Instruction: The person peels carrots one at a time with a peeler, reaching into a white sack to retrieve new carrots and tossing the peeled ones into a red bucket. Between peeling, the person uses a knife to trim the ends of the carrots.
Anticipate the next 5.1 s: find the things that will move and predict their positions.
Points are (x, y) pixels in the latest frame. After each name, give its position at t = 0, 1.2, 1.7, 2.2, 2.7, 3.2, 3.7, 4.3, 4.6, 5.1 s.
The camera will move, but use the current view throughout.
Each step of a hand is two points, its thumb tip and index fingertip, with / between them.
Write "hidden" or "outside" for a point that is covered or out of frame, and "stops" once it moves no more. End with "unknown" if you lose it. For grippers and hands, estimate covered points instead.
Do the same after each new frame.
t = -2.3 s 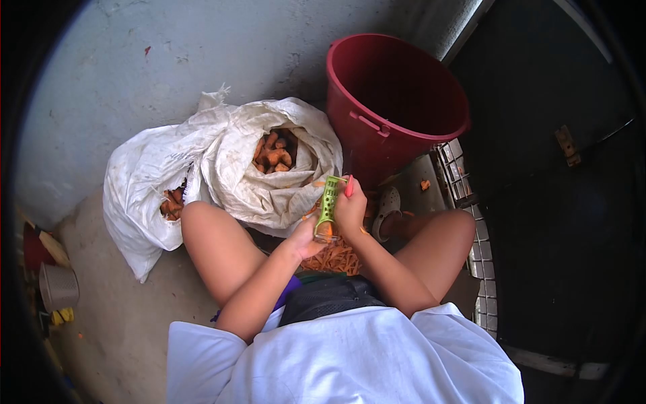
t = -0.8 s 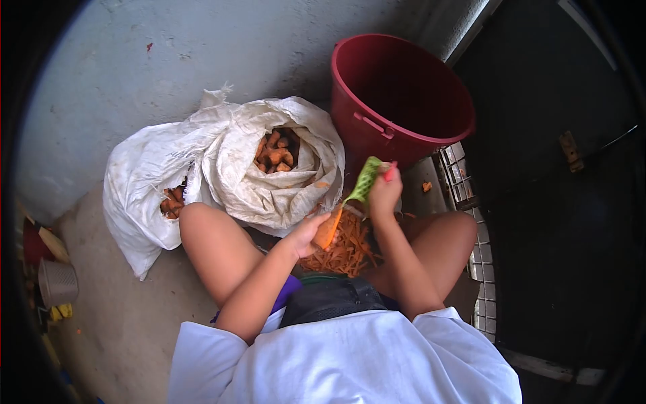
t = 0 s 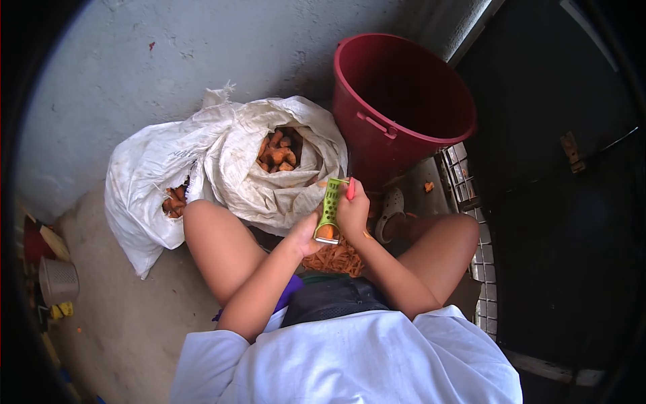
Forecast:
green peeler: (329, 209) (341, 198) (367, 189) (363, 186) (343, 197) (328, 209) (358, 214) (351, 247) (348, 252) (342, 237)
small red-handled knife: (351, 184) (367, 179) (392, 174) (388, 170) (366, 179) (350, 181) (359, 183) (345, 222) (342, 216) (336, 204)
small carrot: (326, 228) (324, 226) (328, 235) (334, 243) (331, 237) (328, 231) (324, 215) (331, 212) (345, 226) (322, 210)
left hand: (326, 206)/(338, 208) (322, 208)/(335, 216) (329, 219)/(341, 234) (334, 224)/(342, 238) (332, 221)/(342, 232) (323, 210)/(337, 220) (330, 228)/(320, 219) (343, 217)/(337, 204) (353, 233)/(356, 220) (326, 221)/(318, 206)
right hand: (344, 188)/(346, 181) (355, 180)/(356, 177) (381, 177)/(382, 171) (381, 173)/(382, 169) (361, 181)/(361, 176) (342, 185)/(339, 184) (356, 194)/(355, 193) (342, 231)/(348, 231) (327, 226)/(321, 217) (340, 215)/(341, 210)

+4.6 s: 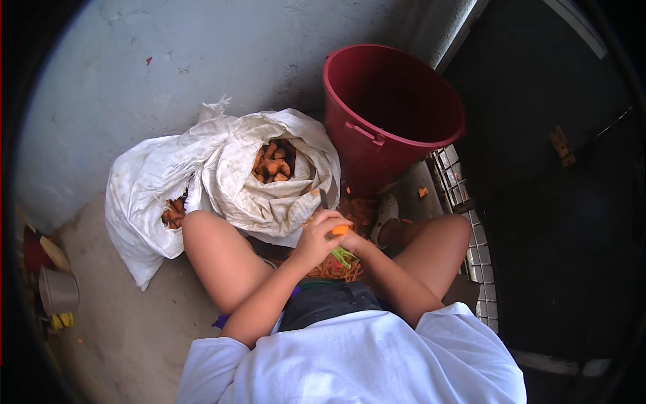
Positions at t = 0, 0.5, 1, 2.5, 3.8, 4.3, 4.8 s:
green peeler: (342, 257) (335, 242) (340, 247) (344, 253) (327, 228) (342, 233) (340, 229)
small red-handled knife: (336, 223) (328, 210) (333, 217) (333, 228) (321, 206) (340, 213) (338, 206)
small carrot: (337, 230) (315, 216) (314, 212) hidden hidden hidden hidden
left hand: (344, 237)/(347, 224) (319, 227)/(311, 213) (318, 219)/(311, 210) (214, 164)/(215, 158) (201, 201)/(199, 190) (189, 189)/(191, 188) (167, 183)/(164, 178)
right hand: (321, 232)/(315, 224) (333, 221)/(333, 216) (335, 226)/(336, 226) (337, 238)/(342, 236) (319, 212)/(323, 210) (336, 218)/(340, 215) (333, 212)/(337, 210)

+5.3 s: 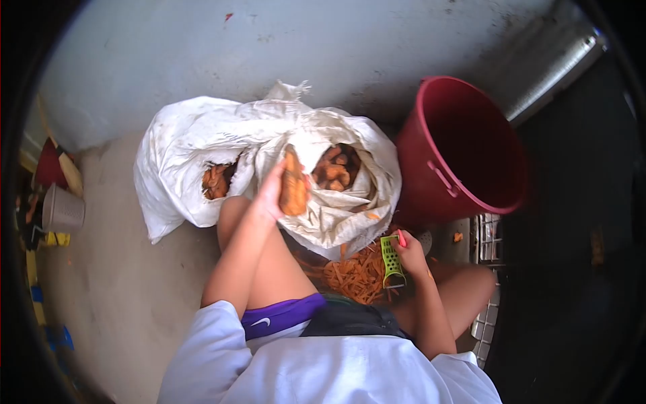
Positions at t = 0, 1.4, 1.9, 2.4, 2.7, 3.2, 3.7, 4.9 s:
green peeler: (392, 262) (396, 273) (401, 252) (385, 253) (395, 244) (379, 254) (389, 248) (376, 248)
small red-handled knife: (400, 235) (401, 248) (427, 234) (419, 232) (424, 232) (412, 235) (421, 232) (406, 230)
large carrot: (293, 184) (361, 239) (359, 249) (366, 268) (370, 279) (368, 268) (367, 253) (366, 263)
left hand: (283, 156)/(302, 168) (367, 218)/(366, 220) (366, 226)/(372, 235) (374, 242)/(387, 252) (381, 254)/(389, 267) (377, 242)/(388, 251) (369, 235)/(383, 244) (373, 239)/(384, 245)
right hand: (394, 241)/(394, 238) (399, 256)/(400, 253) (414, 235)/(409, 234) (406, 233)/(399, 233) (419, 231)/(417, 230) (399, 235)/(397, 232) (409, 230)/(404, 230) (398, 231)/(397, 229)

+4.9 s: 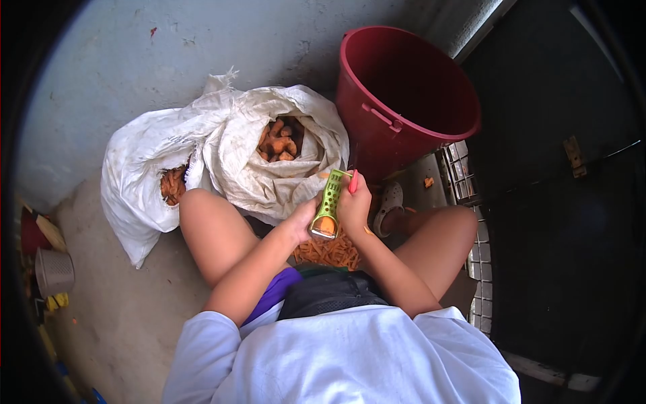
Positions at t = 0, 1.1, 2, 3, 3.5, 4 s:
green peeler: (328, 202) (345, 185) (394, 176) (362, 177) (334, 192) (326, 197)
small red-handled knife: (354, 176) (371, 173) (423, 171) (392, 163) (361, 172) (354, 169)
large carrot: (324, 220) (325, 209) (333, 222) (317, 205) (320, 221) (321, 218)
left hand: (324, 194)/(337, 198) (318, 193)/(334, 202) (332, 202)/(346, 216) (314, 189)/(329, 197) (321, 197)/(337, 208) (318, 191)/(334, 198)
right hand: (345, 178)/(345, 177) (360, 169)/(358, 176) (412, 165)/(408, 169) (378, 159)/(374, 163) (354, 171)/(354, 173) (339, 174)/(338, 176)

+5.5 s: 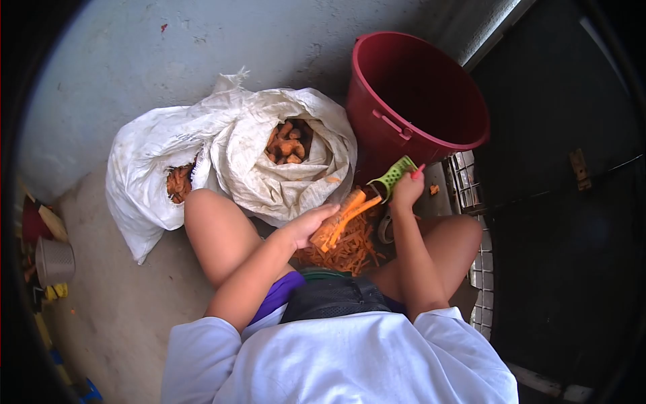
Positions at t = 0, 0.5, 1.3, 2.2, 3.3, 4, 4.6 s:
green peeler: (391, 178) (386, 177) (367, 179) (374, 177) (379, 176) (395, 176) (374, 173)
small red-handled knife: (420, 169) (412, 167) (399, 167) (399, 167) (407, 166) (422, 170) (399, 166)
right hand: (407, 167)/(405, 170) (405, 168)/(404, 169) (385, 164)/(382, 171) (389, 172)/(390, 169) (398, 169)/(399, 168) (412, 167)/(411, 169) (393, 163)/(391, 164)

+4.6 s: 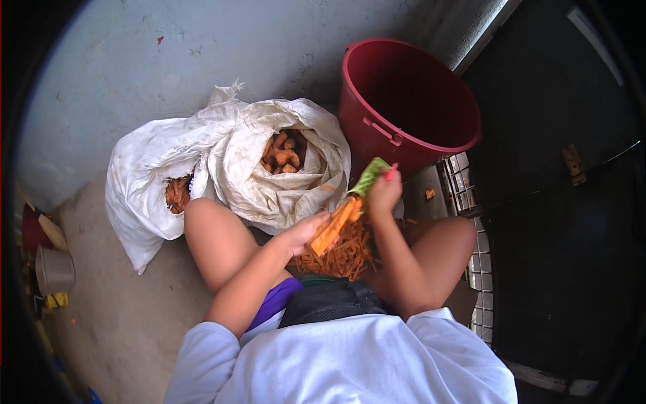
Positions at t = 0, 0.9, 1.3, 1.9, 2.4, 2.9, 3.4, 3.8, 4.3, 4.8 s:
green peeler: (366, 180) (361, 182) (329, 203) (370, 179) (328, 200) (328, 203) (385, 180) (349, 192) (332, 202) (335, 238)
small red-handled knife: (391, 172) (388, 172) (354, 177) (394, 169) (355, 177) (352, 177) (411, 173) (375, 179) (360, 175) (327, 213)
large carrot: (332, 228) (321, 218) (320, 224) (333, 227) (319, 223) (323, 221) (335, 221) (322, 209) (324, 223) (312, 203)
left hand: (329, 210)/(340, 222) (322, 204)/(336, 216) (318, 202)/(334, 211) (329, 213)/(341, 225) (318, 201)/(332, 209) (319, 203)/(335, 209) (330, 212)/(341, 221) (316, 202)/(329, 208) (320, 205)/(334, 214) (322, 217)/(319, 191)
right hand: (385, 169)/(383, 170) (375, 171)/(373, 177) (341, 183)/(341, 188) (388, 169)/(388, 170) (342, 179)/(340, 184) (343, 181)/(344, 181) (402, 171)/(402, 174) (366, 175)/(367, 179) (345, 180)/(345, 184) (336, 221)/(338, 218)

